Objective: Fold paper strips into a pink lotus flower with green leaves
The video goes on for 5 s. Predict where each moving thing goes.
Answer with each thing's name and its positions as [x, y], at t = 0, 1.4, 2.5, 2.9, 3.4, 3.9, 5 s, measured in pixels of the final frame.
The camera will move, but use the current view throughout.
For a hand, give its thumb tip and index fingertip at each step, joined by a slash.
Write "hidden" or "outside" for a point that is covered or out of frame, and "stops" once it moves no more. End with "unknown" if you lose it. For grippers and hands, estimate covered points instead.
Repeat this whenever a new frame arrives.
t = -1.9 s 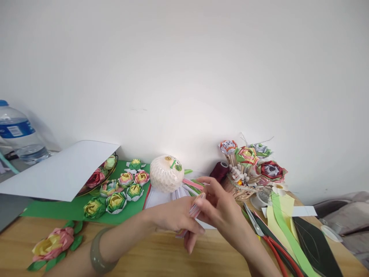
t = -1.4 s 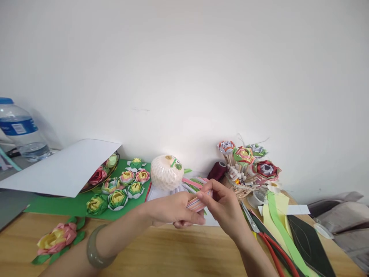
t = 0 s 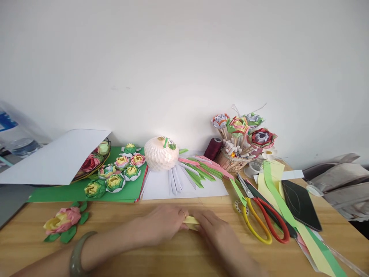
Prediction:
bundle of folded yellow and pink paper strips: [191, 222] [189, 185] [186, 180] [178, 188] [178, 189] [180, 186] [181, 184]
left hand: [188, 225]/[184, 223] [188, 182]/[182, 181] [185, 177]/[193, 180] [183, 179]/[195, 180] [189, 181]/[185, 191] [193, 186]/[191, 190] [185, 185]/[188, 185]
right hand: [198, 225]/[189, 220] [194, 187]/[188, 177] [193, 192]/[190, 176] [182, 202]/[178, 185] [188, 191]/[191, 170] [184, 181]/[185, 158] [178, 184]/[177, 179]

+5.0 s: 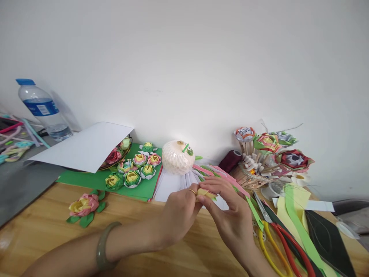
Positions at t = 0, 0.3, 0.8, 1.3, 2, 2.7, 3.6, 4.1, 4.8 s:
bundle of folded yellow and pink paper strips: [202, 195] [203, 200] [204, 209] [202, 196] [189, 195] [187, 202] [190, 183] [193, 217] [193, 220]
left hand: [204, 196]/[206, 197] [204, 200]/[208, 196] [209, 210]/[209, 208] [212, 201]/[211, 199] [204, 175]/[199, 188] [207, 180]/[198, 190] [193, 176]/[195, 168] [190, 217]/[199, 210] [186, 221]/[191, 214]
right hand: [201, 194]/[200, 189] [211, 202]/[213, 191] [214, 214]/[211, 202] [208, 187]/[202, 184] [184, 212]/[191, 173] [188, 207]/[189, 176] [194, 192]/[185, 198] [210, 230]/[198, 215] [209, 233]/[198, 216]

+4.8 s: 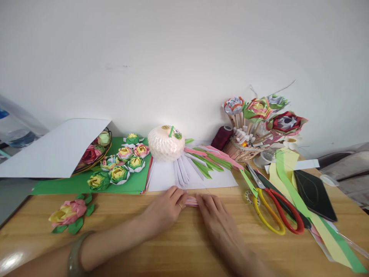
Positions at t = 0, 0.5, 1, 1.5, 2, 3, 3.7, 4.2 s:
bundle of folded yellow and pink paper strips: [191, 202] [188, 200] [190, 203] [198, 195] [197, 203] [194, 172] [194, 173] [198, 183]
left hand: [184, 204]/[188, 196] [185, 202]/[190, 197] [185, 204]/[187, 203] [201, 196]/[195, 197] [200, 199]/[201, 199] [208, 166]/[204, 173] [206, 169]/[201, 178] [211, 186]/[199, 192]
right hand: [208, 210]/[195, 196] [204, 206]/[194, 200] [206, 208]/[195, 205] [210, 198]/[206, 176] [202, 187]/[204, 194] [196, 190]/[196, 151] [197, 188]/[199, 152] [203, 176]/[194, 169]

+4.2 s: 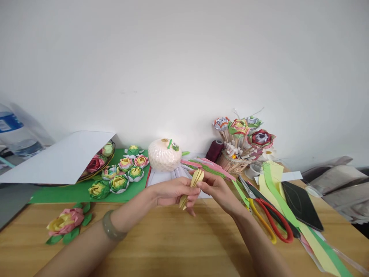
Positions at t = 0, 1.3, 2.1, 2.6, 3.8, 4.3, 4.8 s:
bundle of folded yellow and pink paper strips: [192, 188] [198, 176] [187, 169] [185, 166] [183, 167] [181, 164] [179, 163]
left hand: [203, 190]/[193, 196] [200, 181]/[191, 190] [190, 171]/[185, 178] [187, 168]/[183, 175] [187, 167]/[186, 174] [183, 165]/[182, 171] [182, 163]/[181, 169]
right hand: [196, 181]/[189, 176] [214, 183]/[208, 172] [218, 186]/[214, 189] [205, 190]/[202, 192] [196, 173]/[197, 178] [207, 173]/[207, 176] [199, 202]/[196, 200]

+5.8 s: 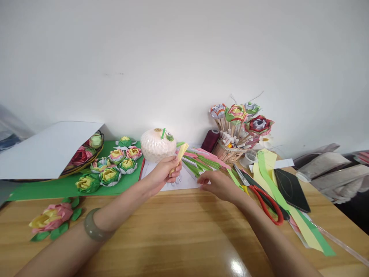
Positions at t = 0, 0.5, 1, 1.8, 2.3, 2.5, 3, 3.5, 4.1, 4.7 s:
bundle of folded yellow and pink paper strips: [178, 158] [180, 158] [183, 160] [176, 152] [172, 142] [173, 143] [152, 127] [175, 145] [181, 155] [200, 168]
left hand: [183, 158]/[180, 165] [183, 159]/[180, 166] [189, 161]/[188, 168] [180, 151]/[182, 158] [177, 147]/[175, 155] [177, 148]/[175, 157] [159, 134]/[158, 138] [179, 146]/[176, 156] [187, 156]/[186, 163] [202, 174]/[203, 178]
right hand: [203, 185]/[199, 187] [217, 197]/[214, 194] [210, 180]/[211, 186] [186, 166]/[185, 171] [183, 179]/[188, 182] [188, 185]/[193, 184] [191, 185]/[194, 185] [209, 155]/[203, 153] [211, 151]/[203, 155] [206, 158]/[198, 164]

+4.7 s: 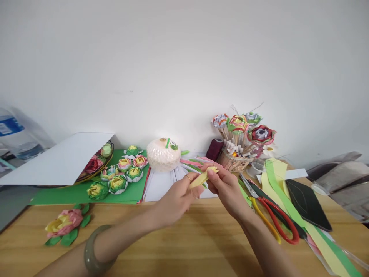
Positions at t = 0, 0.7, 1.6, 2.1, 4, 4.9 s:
bundle of folded yellow and pink paper strips: [202, 178] [203, 175] [197, 177] [196, 176] [190, 167] [185, 163]
left hand: [204, 184]/[206, 188] [202, 186]/[204, 171] [197, 184]/[192, 195] [196, 185]/[193, 191] [190, 170]/[191, 180] [187, 169]/[192, 170]
right hand: [208, 168]/[201, 173] [205, 166]/[200, 172] [199, 172]/[196, 178] [198, 171]/[199, 180] [211, 167]/[202, 168] [194, 178]/[191, 186]

